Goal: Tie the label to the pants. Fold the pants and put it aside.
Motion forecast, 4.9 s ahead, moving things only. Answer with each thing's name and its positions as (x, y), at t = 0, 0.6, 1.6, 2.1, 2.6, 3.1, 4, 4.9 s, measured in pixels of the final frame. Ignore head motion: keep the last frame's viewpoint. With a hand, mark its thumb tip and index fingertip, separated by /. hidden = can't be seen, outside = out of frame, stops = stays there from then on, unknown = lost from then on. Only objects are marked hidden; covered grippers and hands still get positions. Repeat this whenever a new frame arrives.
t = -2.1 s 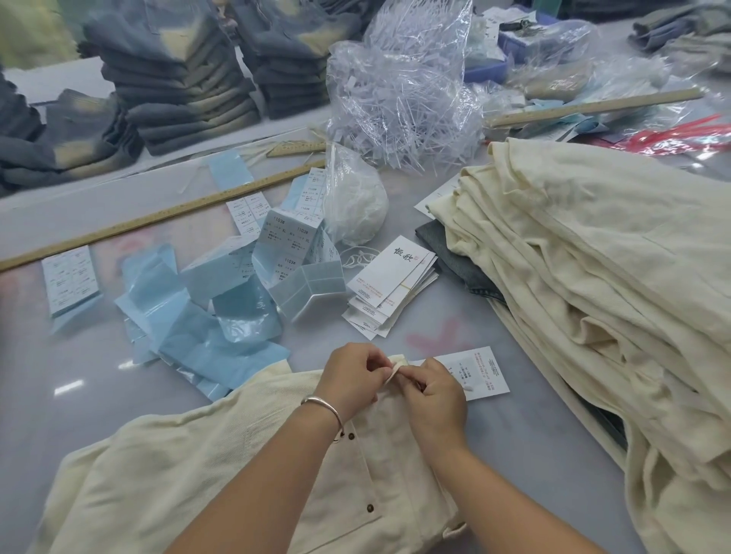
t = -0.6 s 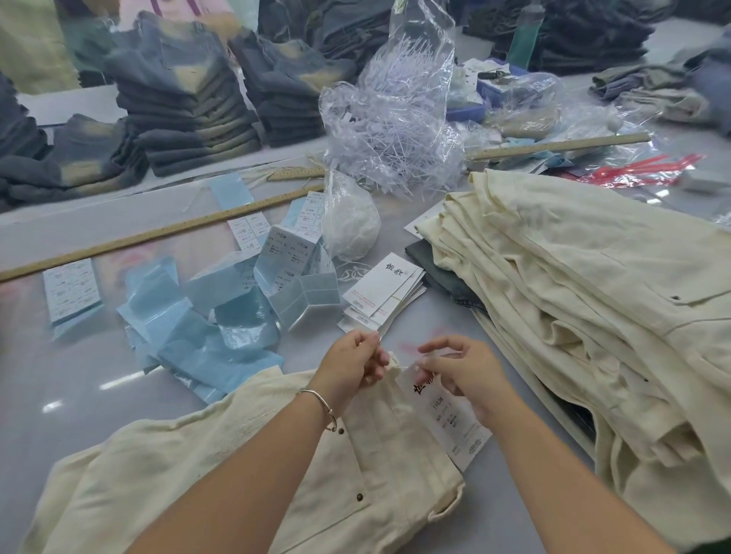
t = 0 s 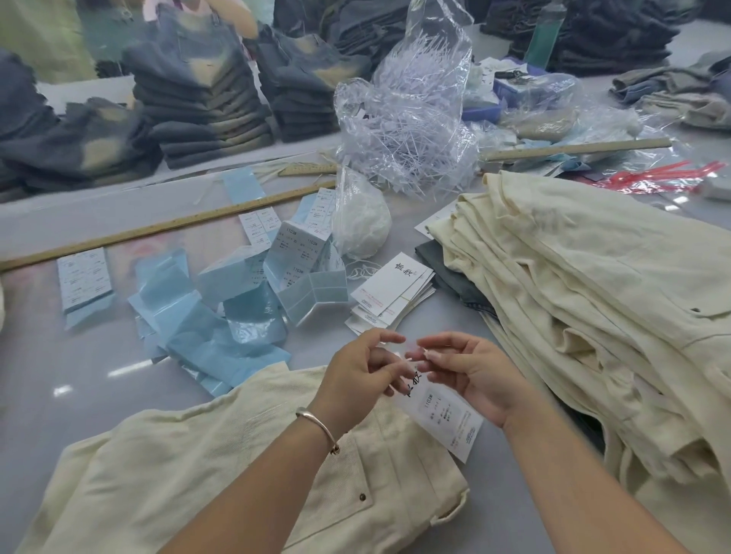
cream pants: (251, 466) (251, 466) (251, 466) (251, 466) (251, 466) outside outside outside
white paper hang tag: (442, 414) (440, 416) (443, 420) (446, 419) (426, 418) (406, 410) outside hidden
left hand: (403, 361)/(403, 344) (398, 364)/(401, 370) (404, 368)/(405, 377) (407, 379)/(396, 373) (330, 432)/(330, 428) outside outside outside
right hand: (427, 359)/(418, 347) (412, 374)/(409, 363) (413, 374)/(415, 366) (417, 380)/(416, 371) (410, 369)/(403, 350) (261, 435)/(296, 359) outside outside

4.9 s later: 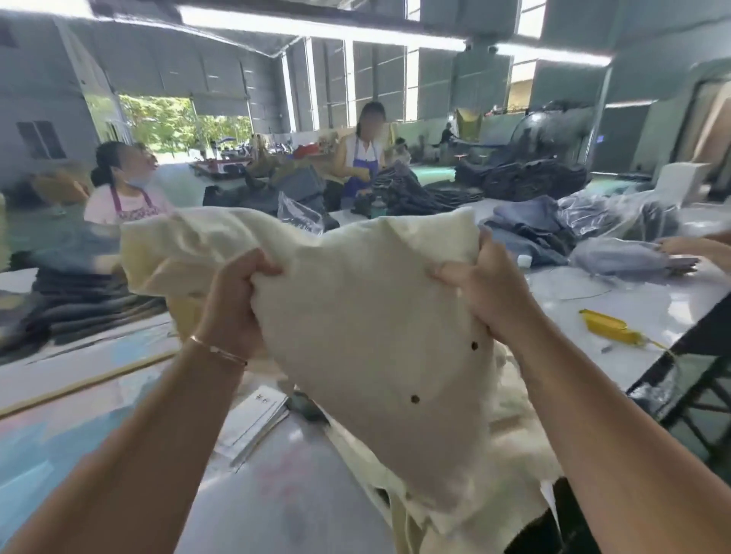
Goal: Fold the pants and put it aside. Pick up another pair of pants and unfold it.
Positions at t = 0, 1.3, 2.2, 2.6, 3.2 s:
cream pants: (360, 320) (356, 346) stops
left hand: (280, 268)/(306, 265) (338, 398)/(340, 401) outside outside outside
right hand: (424, 263)/(439, 238) (353, 373)/(351, 342) outside outside outside

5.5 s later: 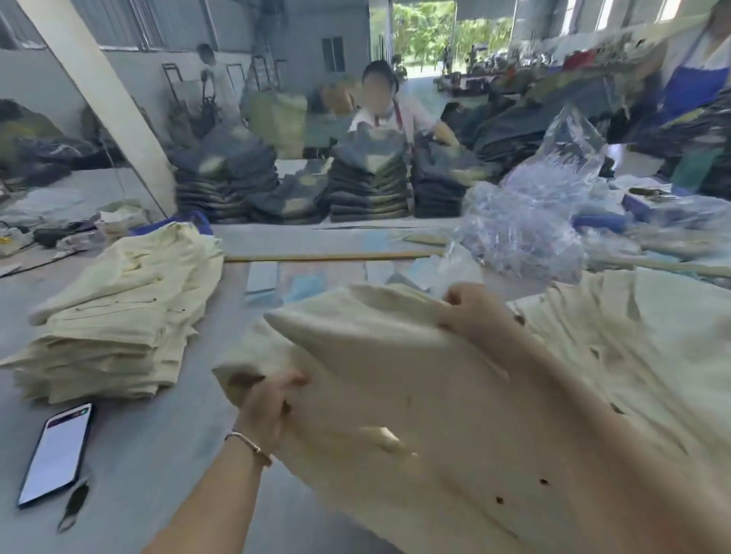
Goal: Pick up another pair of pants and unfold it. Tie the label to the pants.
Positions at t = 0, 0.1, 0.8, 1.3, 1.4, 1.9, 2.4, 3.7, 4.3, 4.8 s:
cream pants: (400, 400) (389, 427) (347, 447) (343, 450) (340, 451) (325, 478) (323, 451) (312, 450) (313, 448) (348, 462)
left hand: (305, 370)/(309, 362) (292, 409)/(292, 398) (281, 453)/(292, 449) (284, 430)/(307, 425) (237, 411)/(275, 398) (251, 464)/(254, 461) (274, 508)/outside (419, 456)/(406, 483) (387, 454)/(407, 470) (263, 350)/(259, 345)
right hand: (440, 316)/(444, 315) (400, 334)/(401, 336) (407, 418)/(445, 370) (457, 411)/(464, 406) (442, 407)/(446, 402) (391, 516)/(441, 476) (458, 452)/(468, 448) (418, 479)/(415, 478) (460, 449)/(453, 444) (364, 404)/(355, 385)

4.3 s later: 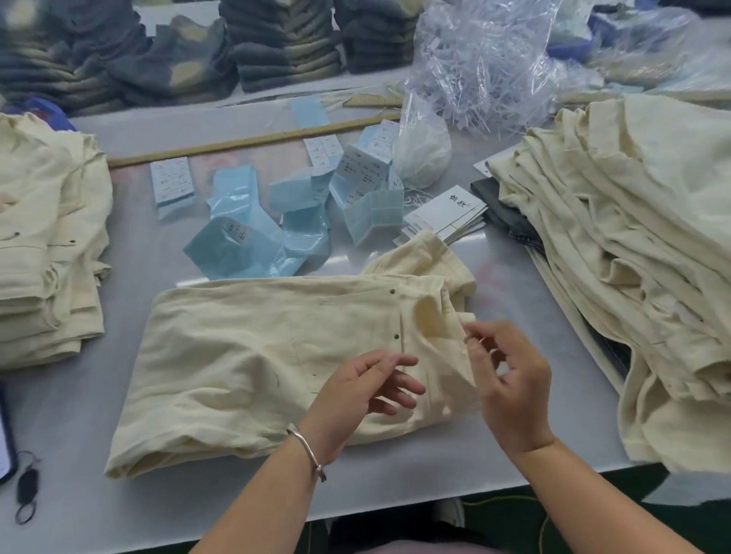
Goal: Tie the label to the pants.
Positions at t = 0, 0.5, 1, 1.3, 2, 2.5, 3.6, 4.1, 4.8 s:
cream pants: (297, 360) (327, 359) stops
blue sticker backing strip: (242, 231) (242, 231) (238, 230) (231, 226) (224, 220) (238, 223) (231, 218) stops
small white size sticker: hidden hidden hidden hidden hidden (243, 210) (278, 224) (388, 237) (404, 244)
left hand: (391, 356)/(414, 366) (206, 272)/(198, 267) (225, 230)/(210, 212) (208, 205)/(213, 188) (219, 181)/(226, 163) (234, 230)/(232, 222) (262, 227)/(260, 224) (372, 248)/(371, 242) (386, 249)/(390, 242)
right hand: (475, 334)/(464, 330) (349, 308)/(334, 290) (254, 232)/(255, 196) (241, 212)/(238, 214) (213, 225)/(214, 228) (242, 225)/(231, 217) (357, 217)/(356, 231) (421, 231)/(431, 212) (432, 210)/(455, 174)

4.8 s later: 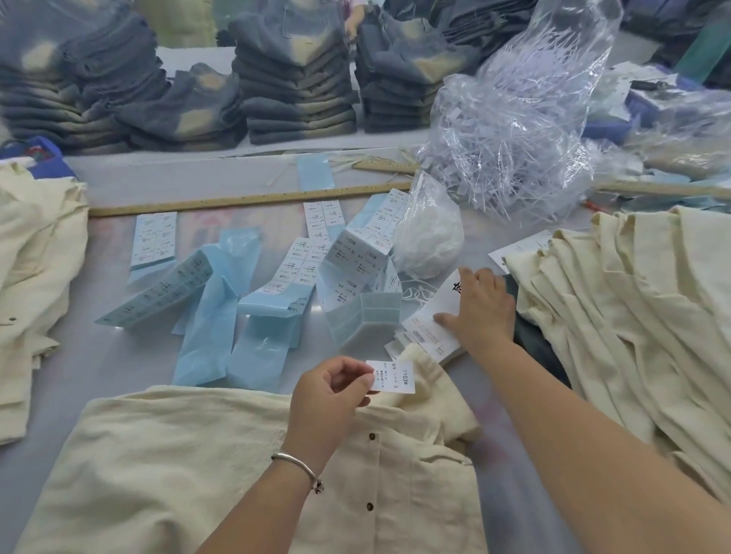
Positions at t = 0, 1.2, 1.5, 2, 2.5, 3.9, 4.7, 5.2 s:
small white size sticker: (391, 377) (265, 537) outside outside outside outside (276, 484) (252, 491)
white paper hang tag: (440, 314) (375, 451) (346, 523) (336, 521) (323, 495) (323, 453) (280, 483) (259, 487)
left hand: (368, 378)/(372, 374) outside/(228, 538) outside outside outside/(148, 540) outside (281, 475)/(225, 317) (267, 496)/(248, 361)
right hand: (434, 311)/(464, 271) (384, 435)/(385, 422) (355, 478)/(355, 487) (317, 462)/(333, 468) (339, 443)/(318, 418) (366, 417)/(337, 397) (334, 426)/(288, 415) (304, 457)/(277, 430)

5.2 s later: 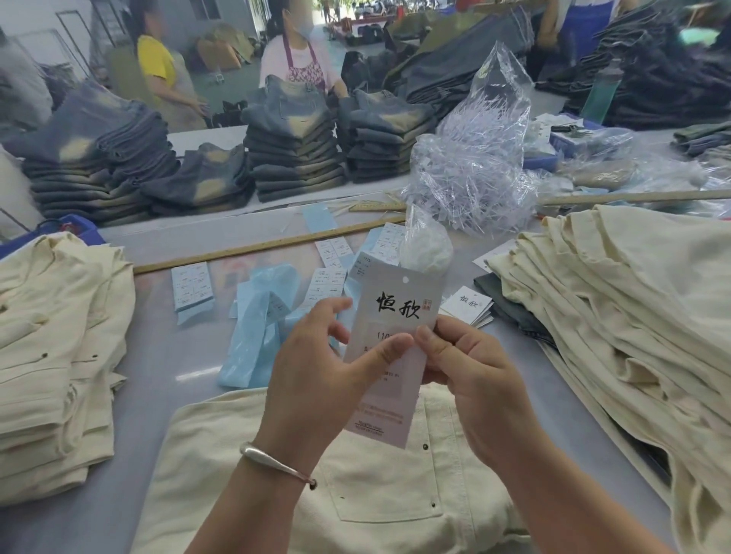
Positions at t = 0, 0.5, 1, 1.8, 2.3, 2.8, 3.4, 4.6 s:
small white size sticker: (386, 356) (389, 363) (404, 359) (368, 366) (364, 373) (358, 377) (382, 372) (343, 401)
white paper hang tag: (391, 352) (390, 369) (405, 363) (369, 365) (365, 371) (359, 375) (383, 370) (344, 401)
thin white tag string: hidden hidden hidden hidden (424, 299) (426, 295) (457, 315) (421, 415)
left hand: (409, 332)/(361, 300) (384, 332)/(390, 335) (403, 336)/(405, 337) (359, 335)/(371, 351) (357, 339)/(368, 354) (348, 343)/(358, 364) (374, 332)/(386, 334) (340, 371)/(352, 379)
right hand: (414, 329)/(390, 328) (381, 388)/(372, 373) (411, 376)/(399, 373) (428, 307)/(428, 310) (423, 306)/(430, 308) (431, 293)/(432, 293) (439, 289)/(431, 295) (420, 409)/(428, 412)

